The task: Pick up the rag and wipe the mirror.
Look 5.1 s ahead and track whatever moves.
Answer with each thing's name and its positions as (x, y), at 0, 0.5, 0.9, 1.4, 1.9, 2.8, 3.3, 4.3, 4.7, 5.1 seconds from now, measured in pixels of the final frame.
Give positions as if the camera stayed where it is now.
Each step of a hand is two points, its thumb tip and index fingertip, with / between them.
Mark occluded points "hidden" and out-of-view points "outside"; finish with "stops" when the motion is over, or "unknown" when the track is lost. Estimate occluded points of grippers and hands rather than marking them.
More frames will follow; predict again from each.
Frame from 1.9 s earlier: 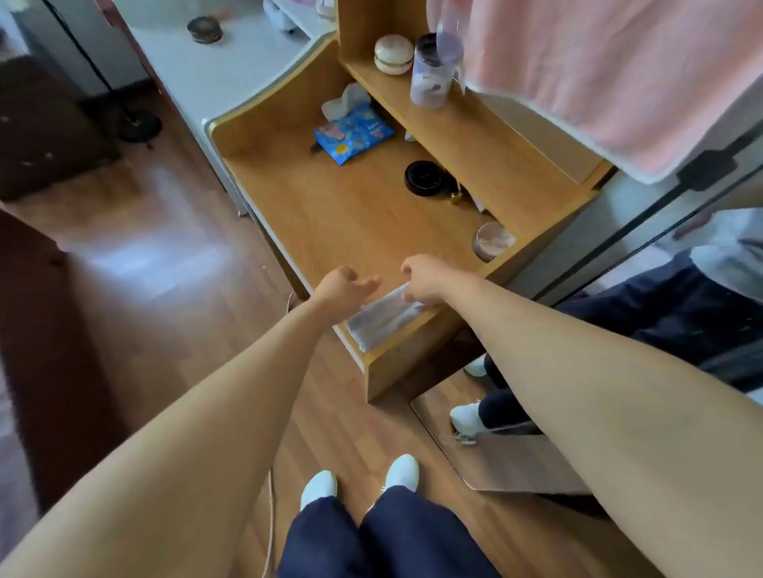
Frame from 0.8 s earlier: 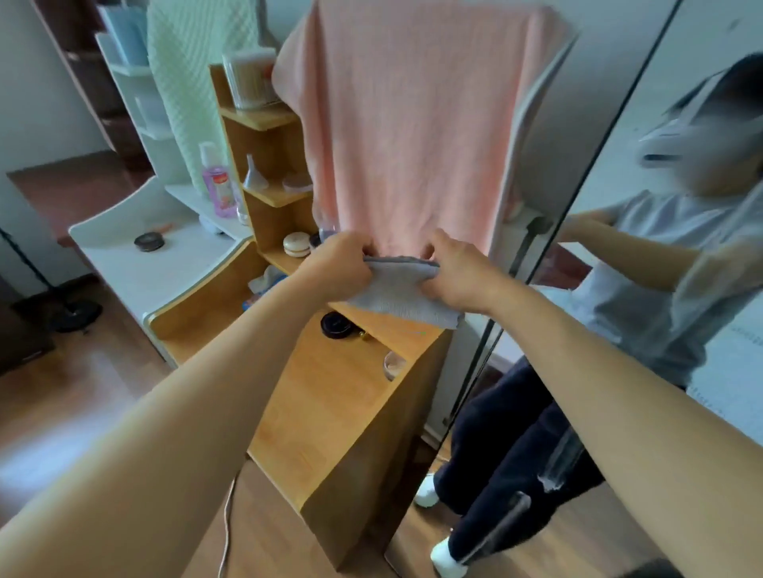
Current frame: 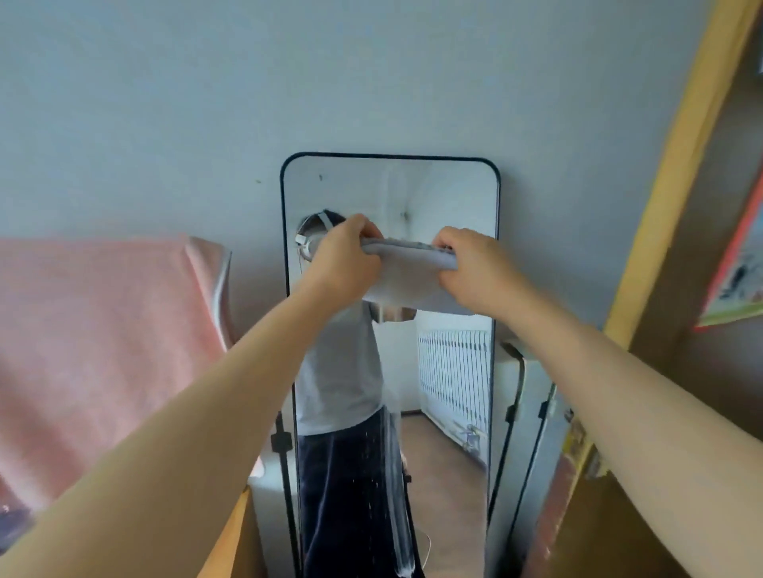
light blue-gray rag: (411, 274) (415, 254) (416, 226) (490, 178) (467, 187) (373, 183) (351, 208) (472, 226) (470, 240) (380, 233)
left hand: (365, 251)/(379, 237) (391, 227)/(406, 217) (404, 201)/(398, 186) (322, 189)/(303, 181) (307, 179)/(278, 159) (291, 183)/(285, 163) (291, 182)/(281, 167) (291, 214)/(272, 199) (293, 231)/(270, 217) (293, 232)/(271, 217)
right hand: (446, 270)/(433, 257) (380, 293)/(407, 244) (426, 236)/(421, 233) (505, 183)/(511, 172) (461, 184)/(465, 187) (348, 192)/(349, 180) (309, 218)/(304, 213) (460, 232)/(458, 221) (452, 247)/(453, 235) (357, 242)/(354, 230)

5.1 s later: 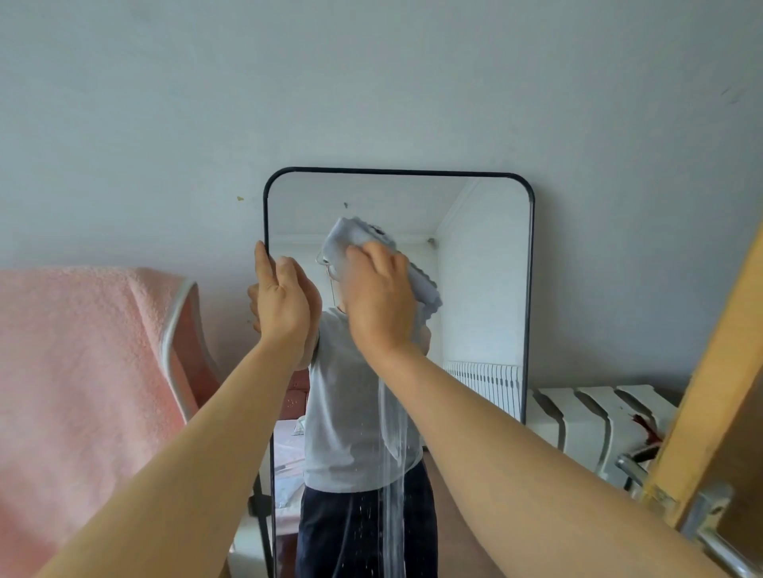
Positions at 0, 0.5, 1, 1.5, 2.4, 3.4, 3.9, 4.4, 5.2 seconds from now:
light blue-gray rag: (381, 262) (366, 306) (496, 299) (452, 303) (391, 355) (434, 341) (336, 368) (396, 378) (449, 401)
left hand: (276, 259)/(254, 239) (271, 276)/(267, 259) (273, 286)/(257, 268) (275, 295)/(257, 277) (280, 326)/(262, 310) (277, 330)/(256, 315) (268, 352)/(285, 342) (272, 371)/(288, 363) (275, 390)/(272, 375)
right hand: (354, 271)/(351, 257) (339, 320)/(331, 311) (485, 312)/(485, 296) (432, 317)/(436, 300) (372, 372)/(355, 352) (418, 361)/(421, 338) (298, 381)/(288, 362) (376, 404)/(371, 379) (435, 424)/(436, 401)

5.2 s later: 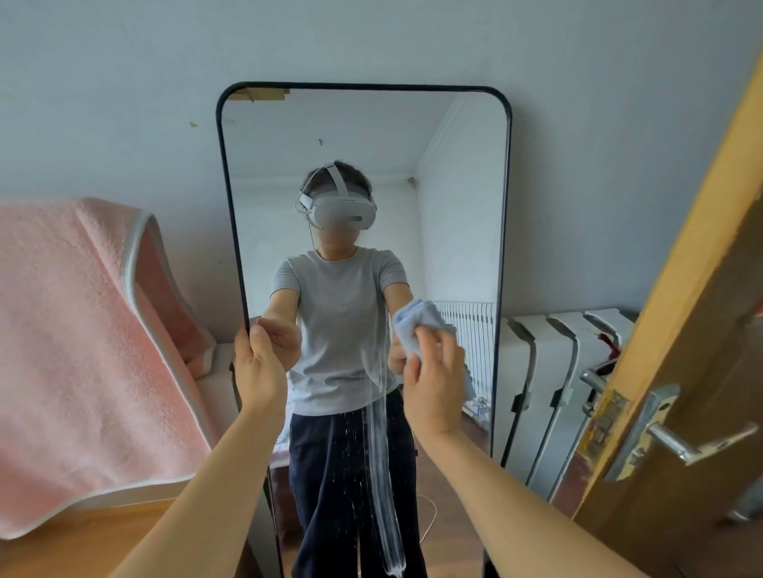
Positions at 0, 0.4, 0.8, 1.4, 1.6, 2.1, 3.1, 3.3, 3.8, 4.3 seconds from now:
light blue-gray rag: (426, 329) (333, 342) (318, 368) (437, 356) (476, 360) (430, 369) (357, 418) (409, 400) (475, 410) (358, 425)
left hand: (253, 326)/(249, 313) (248, 333)/(274, 329) (244, 355)/(276, 357) (254, 362)/(258, 350) (252, 370)/(252, 357) (254, 387)/(244, 368) (256, 422)/(275, 417) (253, 423)/(262, 410) (259, 426)/(256, 414) (256, 432)/(271, 420)
right hand: (413, 350)/(413, 329) (309, 360)/(301, 339) (289, 402)/(265, 376) (431, 378)/(422, 355) (466, 381)/(467, 359) (420, 390)/(419, 366) (335, 437)/(318, 427) (400, 418)/(383, 405) (471, 434)/(470, 410) (346, 444)/(333, 423)

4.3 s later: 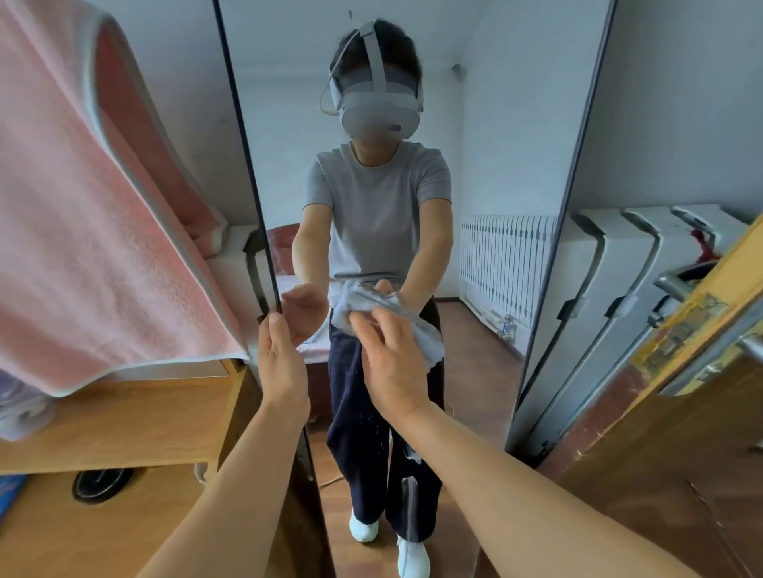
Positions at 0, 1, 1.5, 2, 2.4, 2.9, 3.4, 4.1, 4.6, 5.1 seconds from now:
light blue-gray rag: (384, 318) (515, 335) (503, 347) (410, 347) (352, 368) (405, 384) (510, 377) (358, 392) (433, 409) (506, 401)
left hand: (275, 317)/(291, 307) (283, 340)/(283, 326) (284, 356)/(289, 346) (284, 349)/(294, 341) (284, 351)/(311, 356) (290, 366)/(299, 355) (295, 365)/(297, 359) (290, 375)/(315, 373) (299, 384)/(300, 375) (301, 389)/(304, 378)
right hand: (370, 336)/(356, 314) (511, 359)/(503, 332) (498, 367)/(494, 343) (401, 362)/(386, 342) (316, 392)/(304, 371) (382, 398)/(369, 381) (509, 400)/(492, 373) (323, 411)/(313, 392) (410, 424)/(396, 415) (507, 422)/(494, 400)

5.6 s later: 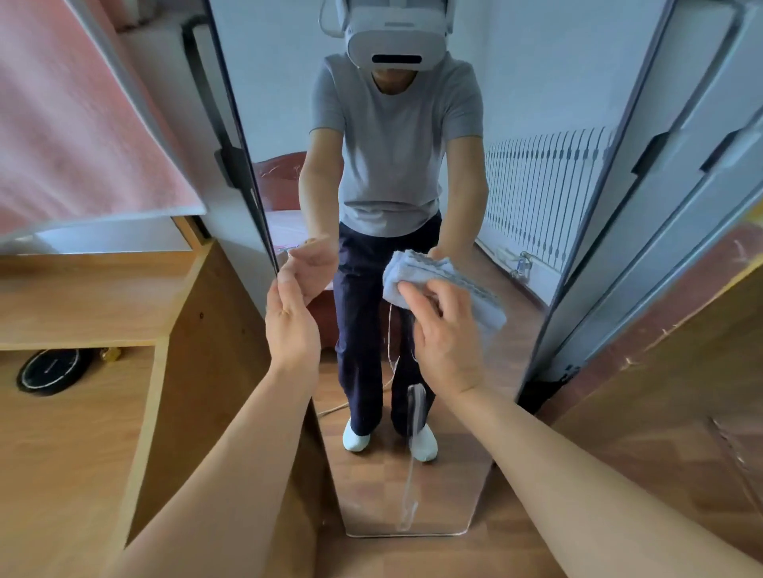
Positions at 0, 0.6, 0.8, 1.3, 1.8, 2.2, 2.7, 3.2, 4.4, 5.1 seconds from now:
light blue-gray rag: (439, 290) (374, 324) (373, 329) (501, 331) (469, 339) (347, 350) (424, 369) (510, 365) (406, 407) (442, 411)
left hand: (277, 272)/(290, 261) (286, 299)/(301, 285) (291, 319)/(316, 315) (295, 332)/(307, 301) (288, 326)/(305, 312) (291, 343)/(319, 332) (299, 348)/(312, 347) (295, 351)/(311, 342) (300, 376)/(313, 368) (298, 385)/(311, 373)
right hand: (427, 304)/(405, 281) (336, 357)/(315, 335) (339, 352)/(313, 335) (489, 342)/(480, 314) (456, 348)/(455, 323) (328, 367)/(310, 347) (407, 379)/(394, 364) (507, 375)/(503, 353) (390, 421)/(377, 406) (431, 420)/(427, 404)

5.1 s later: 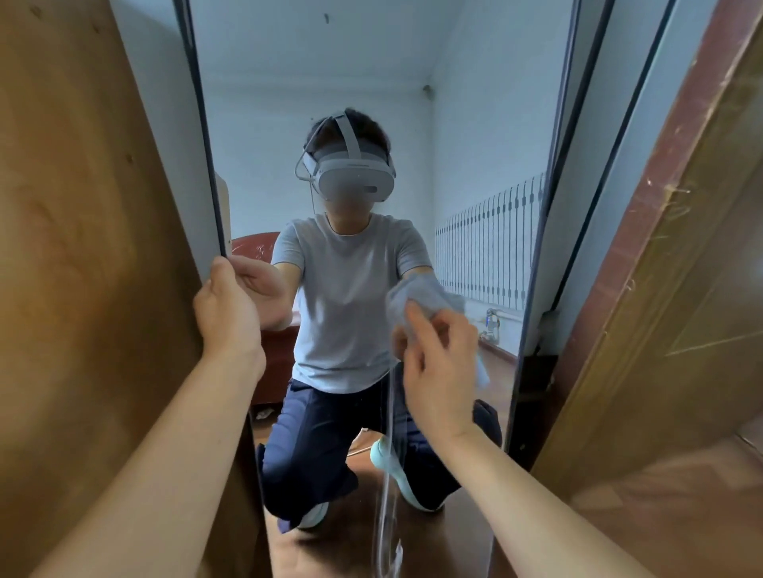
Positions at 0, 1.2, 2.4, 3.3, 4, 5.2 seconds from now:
light blue-gray rag: (432, 316) (472, 383) (342, 445) (473, 460) (361, 469) (358, 513)
left hand: (209, 261)/(235, 259) (229, 341)/(252, 335) (243, 408)/(272, 413) (244, 424)/(258, 421) (252, 457)/(267, 459) (259, 494)/(264, 487)
right hand: (416, 335)/(410, 304) (460, 401)/(445, 377) (309, 477)/(290, 451) (468, 481)/(455, 451) (342, 493)/(328, 461) (333, 548)/(314, 521)

